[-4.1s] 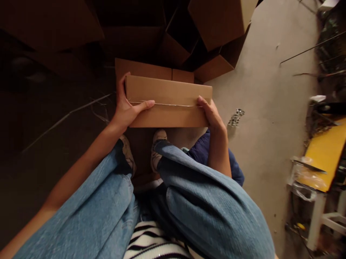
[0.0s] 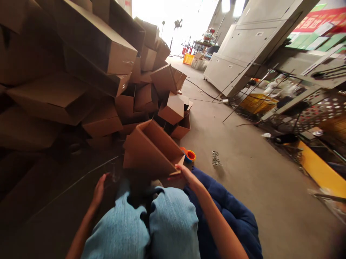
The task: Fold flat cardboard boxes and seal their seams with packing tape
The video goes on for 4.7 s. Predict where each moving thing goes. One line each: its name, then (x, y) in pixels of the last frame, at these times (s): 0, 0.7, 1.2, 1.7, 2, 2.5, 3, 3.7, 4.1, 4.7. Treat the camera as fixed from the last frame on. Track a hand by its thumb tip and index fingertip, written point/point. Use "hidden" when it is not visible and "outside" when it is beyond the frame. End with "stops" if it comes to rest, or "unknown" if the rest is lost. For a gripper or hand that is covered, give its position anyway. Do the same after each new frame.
taped brown cardboard box: (152, 150) (153, 57) (153, 57) hidden hidden hidden hidden hidden hidden hidden
brown cardboard box: (148, 137) (148, 137) (148, 137) (150, 149) (150, 144) (152, 135) (151, 130) (151, 147) (149, 145) (152, 138)
right hand: (172, 164)/(169, 168) (155, 146)/(154, 144) (170, 159)/(171, 154) (171, 160)/(176, 157) (173, 159)/(177, 157) (185, 147)/(181, 146) (188, 142)/(183, 145) (186, 146)/(183, 147) (181, 147)/(180, 145) (180, 143)/(180, 141)

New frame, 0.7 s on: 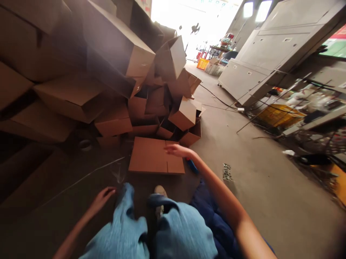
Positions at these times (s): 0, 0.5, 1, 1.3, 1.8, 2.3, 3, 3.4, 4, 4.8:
brown cardboard box: (157, 155) (157, 155) (157, 159) (157, 156) (159, 149) (159, 148) (159, 159) (157, 157) (159, 153) (166, 158)
right hand: (165, 152)/(163, 150) (177, 166)/(178, 161) (179, 168)/(184, 165) (181, 167)/(184, 165) (195, 157)/(191, 155) (200, 151)/(193, 154) (197, 156)/(193, 157) (191, 157)/(191, 154) (191, 152)/(191, 150) (192, 149)/(186, 149)

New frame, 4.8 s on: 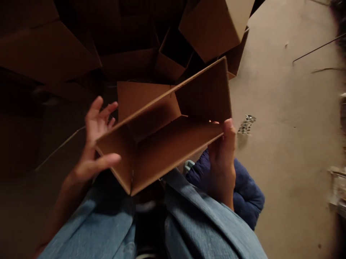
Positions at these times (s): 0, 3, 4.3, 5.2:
brown cardboard box: (165, 129) (146, 127) (145, 123) (142, 116)
right hand: (227, 117)/(210, 112) (188, 108)/(193, 96) (162, 143)/(176, 132) (154, 125)/(167, 118)

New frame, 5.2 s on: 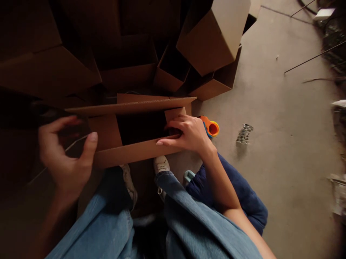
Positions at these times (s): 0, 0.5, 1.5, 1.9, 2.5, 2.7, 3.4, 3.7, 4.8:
brown cardboard box: (142, 132) (150, 125) (151, 116) (150, 118) (149, 120) (148, 120) (149, 124) (149, 126) (150, 128)
left hand: (99, 136)/(78, 116) (108, 128)/(102, 102) (109, 110)/(102, 89) (112, 112)/(102, 94) (127, 126)/(103, 96) (127, 124)/(103, 98) (124, 126)/(101, 100) (123, 126)/(103, 97) (117, 132)/(113, 121)
right hand: (154, 143)/(167, 133) (157, 136)/(169, 122) (164, 128)/(171, 118) (164, 124)/(157, 114) (161, 123)/(157, 109) (160, 125)/(165, 100) (151, 146)/(154, 108) (152, 145)/(156, 109) (164, 137)/(157, 125)

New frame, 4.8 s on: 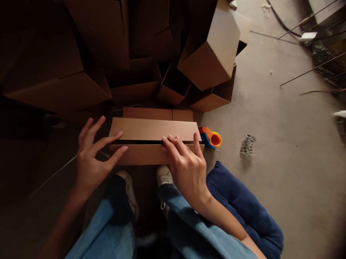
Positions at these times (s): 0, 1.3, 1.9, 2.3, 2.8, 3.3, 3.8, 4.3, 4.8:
brown cardboard box: (155, 141) (154, 141) (155, 141) (155, 141) (155, 141) (154, 140) (151, 141) (147, 131) (147, 131)
orange and blue tape dispenser: (210, 138) (210, 138) (210, 138) (210, 138) (209, 137) (233, 114) (171, 139) (168, 156) (167, 160)
left hand: (124, 145)/(121, 134) (124, 142)/(127, 135) (150, 158)/(153, 138) (154, 160)/(152, 137) (155, 158)/(153, 138) (155, 156)/(152, 138) (148, 156)/(148, 144) (136, 151)/(144, 148) (144, 155)/(139, 155)
right hand: (168, 149)/(162, 138) (167, 142)/(160, 140) (166, 143)/(160, 138) (186, 140)/(176, 135) (205, 142)/(209, 139) (258, 113)/(248, 127) (188, 108)/(191, 135) (193, 124)/(188, 147) (191, 128)/(185, 149)

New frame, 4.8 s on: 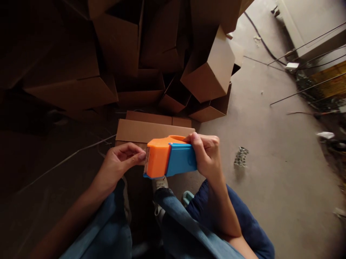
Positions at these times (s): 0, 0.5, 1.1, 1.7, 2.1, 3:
orange and blue tape dispenser: (170, 158) (168, 157) (167, 158) (166, 158) (161, 155) (188, 144)
left hand: (149, 153)/(142, 154) (147, 154)/(140, 154) (146, 153)/(143, 157) (140, 151)/(135, 158) (130, 144)/(124, 153) (59, 139)/(52, 134)
right hand: (192, 132)/(185, 151) (189, 132)/(185, 153) (184, 133)/(192, 155) (171, 157)/(173, 151) (172, 151)/(174, 153) (202, 135)/(199, 144)

